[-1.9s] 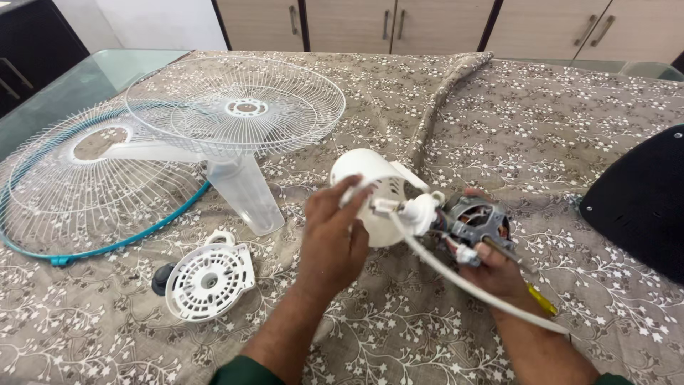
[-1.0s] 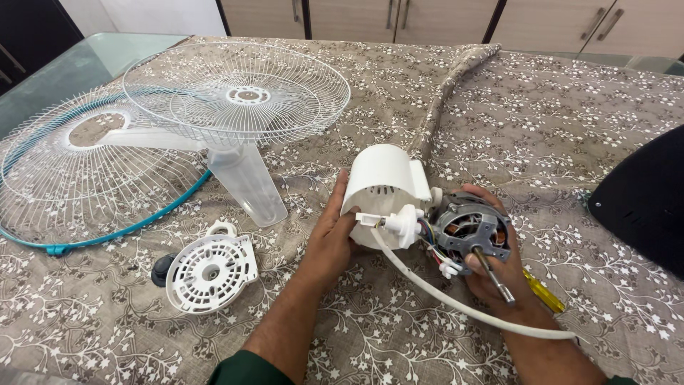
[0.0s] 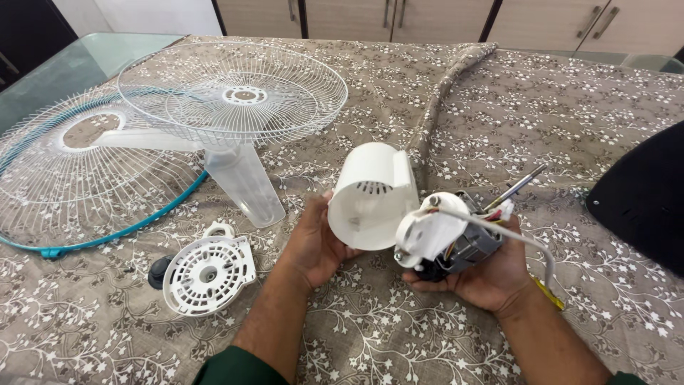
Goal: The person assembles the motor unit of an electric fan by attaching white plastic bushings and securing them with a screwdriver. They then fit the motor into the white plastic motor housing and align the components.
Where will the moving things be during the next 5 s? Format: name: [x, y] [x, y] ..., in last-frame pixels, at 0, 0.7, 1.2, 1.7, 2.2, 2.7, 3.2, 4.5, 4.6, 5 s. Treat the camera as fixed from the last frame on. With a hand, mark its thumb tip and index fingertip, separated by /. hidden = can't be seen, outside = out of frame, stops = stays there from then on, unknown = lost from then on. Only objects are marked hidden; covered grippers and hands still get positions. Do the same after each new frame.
white plastic motor housing: [374, 195] [349, 181] stops
gray fan motor with white bracket and cord: [463, 240] [494, 201] [486, 210] [460, 217] [461, 277] [453, 274] [446, 286] [452, 222] [458, 223] [438, 238]
left hand: [327, 181]/[363, 189] [335, 191]/[297, 175] [417, 245]/[405, 227] [393, 226]/[412, 204] [385, 222]/[414, 216] [407, 201]/[431, 204] [401, 184]/[420, 183] [431, 254]/[404, 232] [425, 249]/[406, 231] [436, 256]/[406, 233]
right hand: [508, 200]/[421, 211] [510, 208]/[484, 206] [457, 219]/[531, 189] [434, 266]/[514, 200] [500, 199]/[449, 197] [540, 234]/[452, 214] [495, 287]/[430, 236] [432, 241]/[465, 196] [436, 238]/[470, 197] [467, 216]/[443, 219]

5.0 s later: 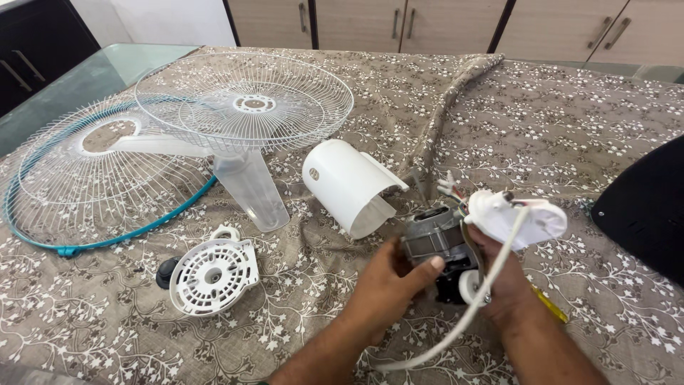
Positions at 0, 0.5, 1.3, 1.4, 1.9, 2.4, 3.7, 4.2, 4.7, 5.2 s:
gray fan motor with white bracket and cord: [440, 246] [419, 249] [429, 228] [432, 227] [429, 219] [426, 217] [406, 236] [405, 237] [411, 226] [419, 223]
left hand: [437, 263]/[408, 240] [441, 259]/[405, 232] [442, 233]/[401, 205] [430, 217]/[393, 195] [380, 183]/[303, 161] [374, 209]/[296, 181] [338, 201]/[307, 173] [335, 204]/[306, 170] [327, 203]/[304, 173] [348, 206]/[314, 181]
right hand: [469, 225]/[446, 227] [457, 238]/[446, 234] [459, 257]/[439, 240] [461, 259]/[450, 234] [456, 257]/[451, 230] [445, 254]/[455, 220] [428, 274]/[440, 231] [425, 267]/[441, 233] [435, 262]/[448, 229] [426, 260]/[449, 235]

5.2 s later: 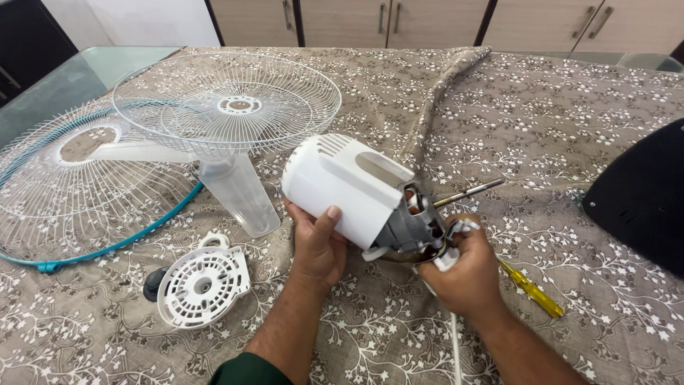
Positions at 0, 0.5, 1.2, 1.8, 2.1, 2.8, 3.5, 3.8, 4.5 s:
white plastic motor housing: [345, 189] [346, 191] [342, 190] [349, 176] [343, 174] [354, 180] [352, 182] [359, 183] [362, 185]
gray fan motor with white bracket and cord: [409, 221] [406, 226] [389, 238] [393, 236] [397, 239] [394, 247] [394, 248] [403, 243] [406, 244]
left hand: [335, 209]/[300, 183] [334, 214]/[316, 177] [351, 208]/[282, 193] [367, 220]/[273, 167] [368, 218]/[271, 168] [369, 226]/[284, 171] [346, 221]/[351, 208] [350, 226]/[359, 219] [359, 229]/[367, 223]
right hand: [418, 259]/[439, 233] [405, 263]/[436, 233] [372, 283]/[423, 210] [376, 275]/[414, 210] [380, 272]/[420, 228] [393, 288]/[414, 247] [414, 271]/[421, 239] [405, 274]/[419, 235] [412, 278]/[429, 228]

